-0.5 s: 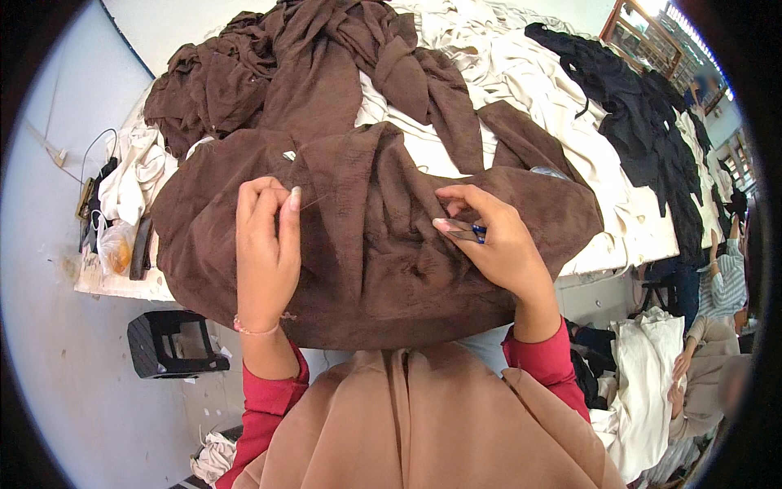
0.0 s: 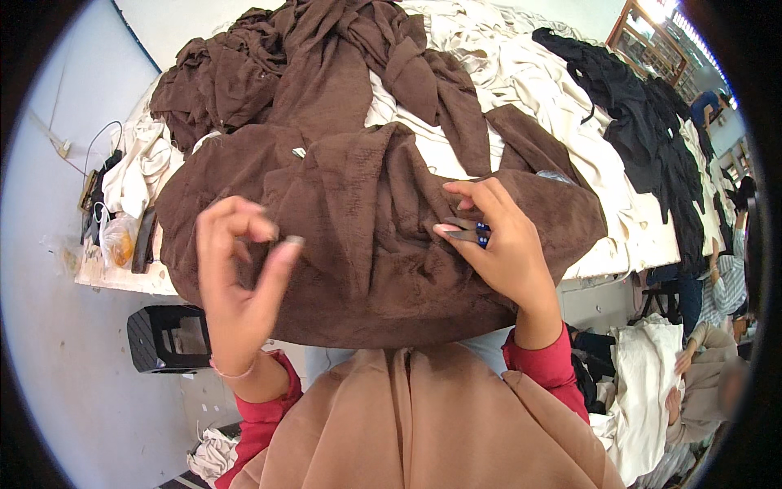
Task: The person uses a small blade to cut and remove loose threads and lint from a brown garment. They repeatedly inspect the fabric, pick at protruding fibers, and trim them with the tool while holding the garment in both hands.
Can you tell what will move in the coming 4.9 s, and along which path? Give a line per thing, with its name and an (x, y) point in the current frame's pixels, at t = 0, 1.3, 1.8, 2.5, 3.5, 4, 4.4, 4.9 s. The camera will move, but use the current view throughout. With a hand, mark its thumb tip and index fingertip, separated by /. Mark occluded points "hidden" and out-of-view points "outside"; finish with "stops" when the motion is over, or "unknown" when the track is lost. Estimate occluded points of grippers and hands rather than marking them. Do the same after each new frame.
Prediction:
brown garment with pale blue facing: (373, 244) (381, 238) (384, 243) (381, 246) (381, 246) (378, 250) (392, 250) (388, 262)
blue-handled thread snips: (470, 233) (508, 228) (537, 261) (540, 246) (534, 291) (523, 303) (503, 345) (446, 250)
left hand: (275, 238)/(267, 230) (289, 161)/(285, 158) (249, 247)/(241, 240) (330, 243)/(322, 237) (330, 294)/(326, 292) (366, 298)/(354, 279) (393, 209)/(386, 207) (369, 209)/(378, 214)
right hand: (446, 232)/(453, 191) (496, 221)/(495, 201) (528, 244)/(524, 230) (521, 231)/(522, 218) (524, 287)/(511, 270) (513, 311)/(497, 298) (494, 347)/(482, 340) (414, 246)/(418, 217)

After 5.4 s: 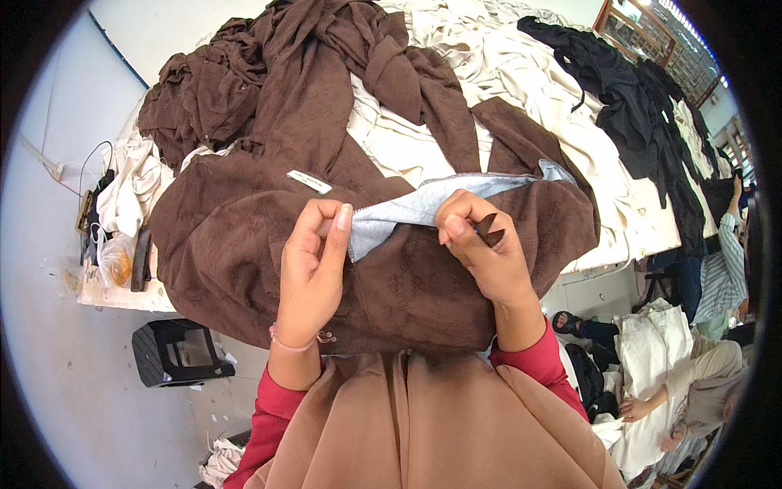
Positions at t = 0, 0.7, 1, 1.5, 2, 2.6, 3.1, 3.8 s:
brown garment with pale blue facing: (373, 269) (385, 271) (387, 284) (378, 267) (394, 278) (397, 286) (405, 278) (402, 281)
blue-handled thread snips: (485, 231) (495, 233) (470, 238) (514, 241) (512, 205) (505, 178) hidden hidden
left hand: (347, 212)/(351, 220) (365, 221)/(372, 207) (401, 226)/(393, 194) (355, 195)/(333, 179) (399, 244)/(422, 233) (395, 266)/(431, 215) (398, 250)/(438, 180) (398, 253)/(431, 173)
right hand: (441, 224)/(438, 238) (448, 218)/(438, 238) (418, 227)/(415, 230) (456, 222)/(449, 239) (464, 183)/(456, 205) (467, 146)/(463, 153) (424, 236)/(439, 222) (418, 245)/(434, 232)

